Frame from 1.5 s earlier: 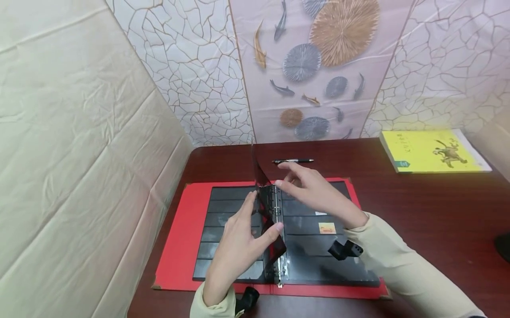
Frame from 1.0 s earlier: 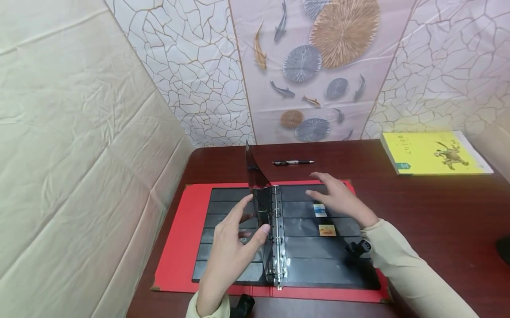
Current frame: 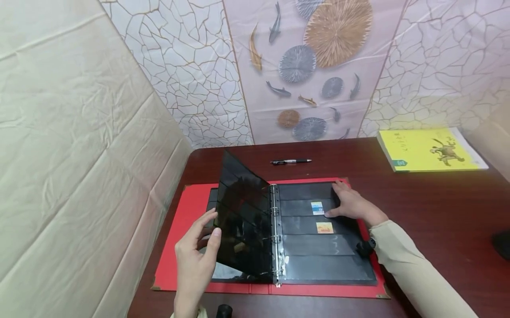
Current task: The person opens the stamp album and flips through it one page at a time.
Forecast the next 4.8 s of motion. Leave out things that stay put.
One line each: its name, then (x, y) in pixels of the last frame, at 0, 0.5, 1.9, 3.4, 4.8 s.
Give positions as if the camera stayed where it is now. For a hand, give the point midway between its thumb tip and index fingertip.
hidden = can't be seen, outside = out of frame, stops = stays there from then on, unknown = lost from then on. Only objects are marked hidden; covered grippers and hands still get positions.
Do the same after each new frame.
black plastic album page: (243, 223) (251, 233) (241, 232) (230, 232) (230, 232)
black album page with blue and orange stamps: (320, 231) (320, 231) (322, 229) (312, 220) (292, 222)
left hand: (224, 218) (212, 225) (217, 249) (221, 246) (265, 206)
right hand: (332, 198) (333, 199) (334, 197) (335, 199) (293, 187)

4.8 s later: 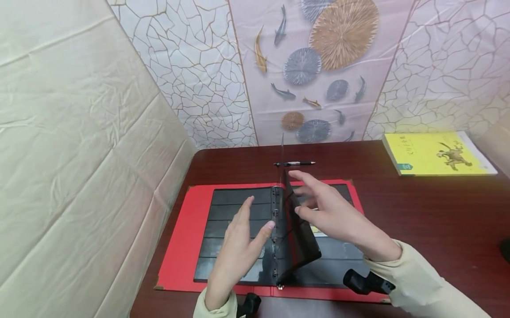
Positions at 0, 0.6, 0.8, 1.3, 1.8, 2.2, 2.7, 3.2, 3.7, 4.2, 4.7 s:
black album page with blue and orange stamps: (296, 224) (276, 223) (270, 224) (259, 219) (255, 222) (248, 225) (240, 227) (237, 230) (239, 236) stops
black album page with blue-green and yellow stamps: (331, 242) (331, 242) (331, 242) (331, 242) (331, 242) (331, 242) (331, 242) (331, 242) (323, 234) (320, 233) (315, 235)
left hand: (268, 208) (276, 213) (273, 213) (257, 213) (245, 216) (231, 216) (219, 222) (214, 231) (213, 239) (213, 242) (214, 245)
right hand: (296, 190) (272, 196) (271, 191) (304, 183) (329, 193) (338, 203) (339, 205) (339, 206) (339, 214) (339, 209) (340, 203)

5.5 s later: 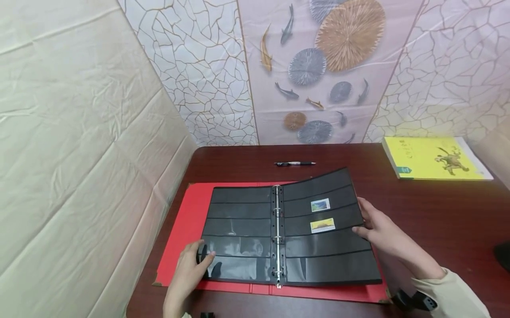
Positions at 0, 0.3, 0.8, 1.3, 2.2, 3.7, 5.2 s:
black album page with blue-green and yellow stamps: (324, 230) (324, 227) (321, 221) (313, 218) (292, 221) (262, 218) (242, 225)
left hand: (215, 245) (216, 244) (222, 238) (233, 223) (250, 206) (258, 212) (219, 225)
right hand: (357, 212) (356, 210) (346, 200) (332, 191) (291, 185) (299, 188) (323, 198)

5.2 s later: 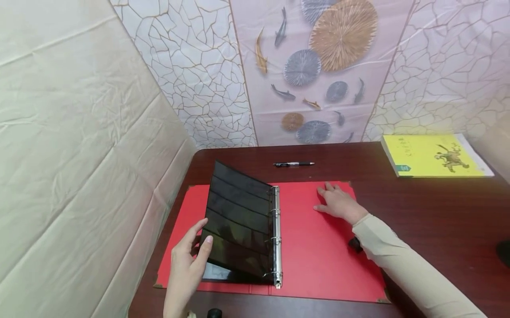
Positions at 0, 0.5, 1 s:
left hand: (216, 226) (209, 230) (209, 238)

